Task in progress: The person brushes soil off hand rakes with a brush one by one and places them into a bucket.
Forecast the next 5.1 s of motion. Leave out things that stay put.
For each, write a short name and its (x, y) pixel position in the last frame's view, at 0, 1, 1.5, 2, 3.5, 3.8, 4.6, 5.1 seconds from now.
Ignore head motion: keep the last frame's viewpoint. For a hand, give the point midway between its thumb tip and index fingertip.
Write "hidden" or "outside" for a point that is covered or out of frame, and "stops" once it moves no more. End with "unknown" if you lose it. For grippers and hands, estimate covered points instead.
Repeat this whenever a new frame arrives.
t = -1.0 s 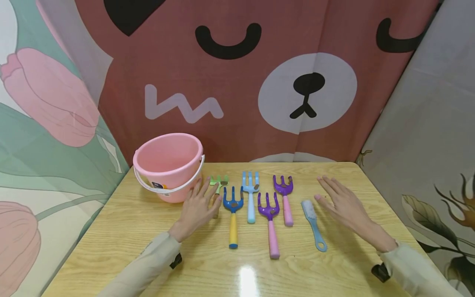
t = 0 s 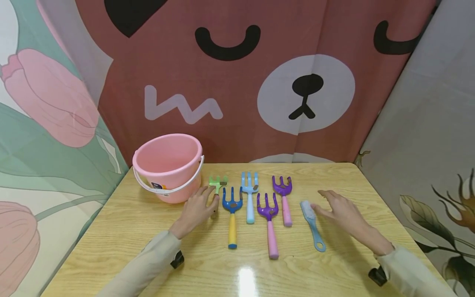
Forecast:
light blue cleaning brush: (312, 224) (312, 224) (312, 224) (312, 224) (313, 225) (316, 224) (318, 219) (319, 217)
left hand: (218, 192) (218, 194) (218, 194) (218, 202) stops
right hand: (318, 199) (318, 209) (317, 213) (317, 218) (314, 226) (317, 225) (322, 225) (321, 218)

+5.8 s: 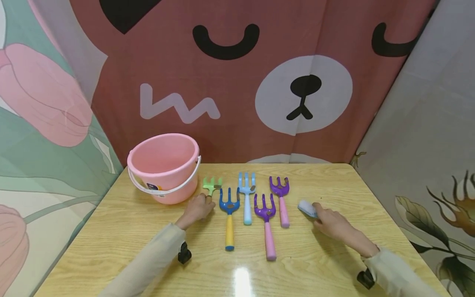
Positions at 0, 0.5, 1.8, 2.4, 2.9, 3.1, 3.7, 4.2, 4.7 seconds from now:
light blue cleaning brush: (315, 216) (314, 216) (314, 217) (315, 209) (314, 210) (313, 210) (311, 202) (307, 203) (303, 203)
left hand: (213, 204) (212, 205) (214, 194) (216, 200) stops
right hand: (316, 214) (316, 214) (315, 215) (316, 209) (312, 208) (311, 210) (314, 203) (311, 207) (307, 208)

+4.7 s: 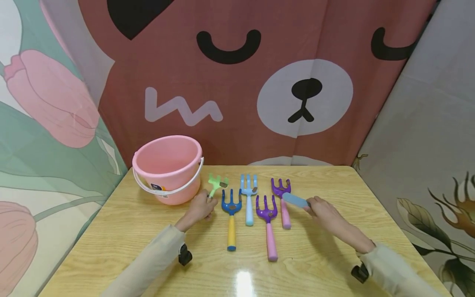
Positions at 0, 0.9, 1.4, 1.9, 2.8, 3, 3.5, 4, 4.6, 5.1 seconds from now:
light blue cleaning brush: (304, 205) (292, 205) (287, 204) (283, 201) (269, 197) (266, 195) (254, 196) (248, 197) (240, 194) (239, 197)
right hand: (308, 209) (292, 205) (290, 206) (287, 209) (273, 202) (271, 201) (259, 202) (254, 200) (245, 200) (244, 202)

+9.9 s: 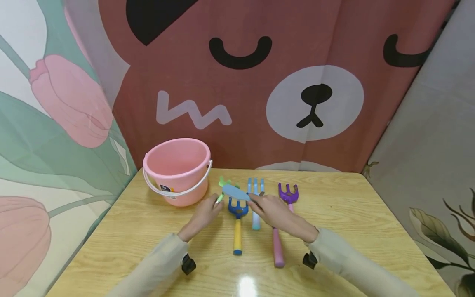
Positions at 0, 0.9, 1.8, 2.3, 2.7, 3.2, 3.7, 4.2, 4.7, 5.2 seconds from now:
light blue cleaning brush: (245, 196) (252, 198) (257, 200) (256, 206) (255, 205) (255, 207) (253, 208) (252, 207) (250, 203) (249, 198)
right hand: (250, 200) (257, 201) (261, 204) (261, 209) (261, 209) (261, 211) (261, 212) (257, 211) (255, 207) (254, 202)

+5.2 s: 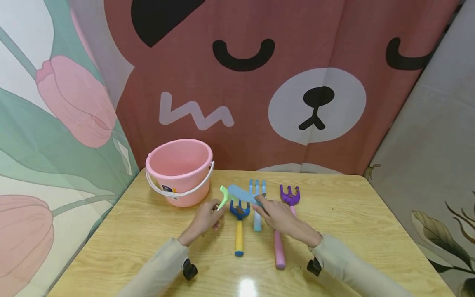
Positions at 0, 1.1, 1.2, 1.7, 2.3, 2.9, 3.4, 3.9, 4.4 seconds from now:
light blue cleaning brush: (251, 199) (249, 196) (252, 196) (246, 201) (247, 201) (260, 201) stops
right hand: (255, 204) (254, 201) (256, 199) (252, 205) (255, 206) (265, 207) stops

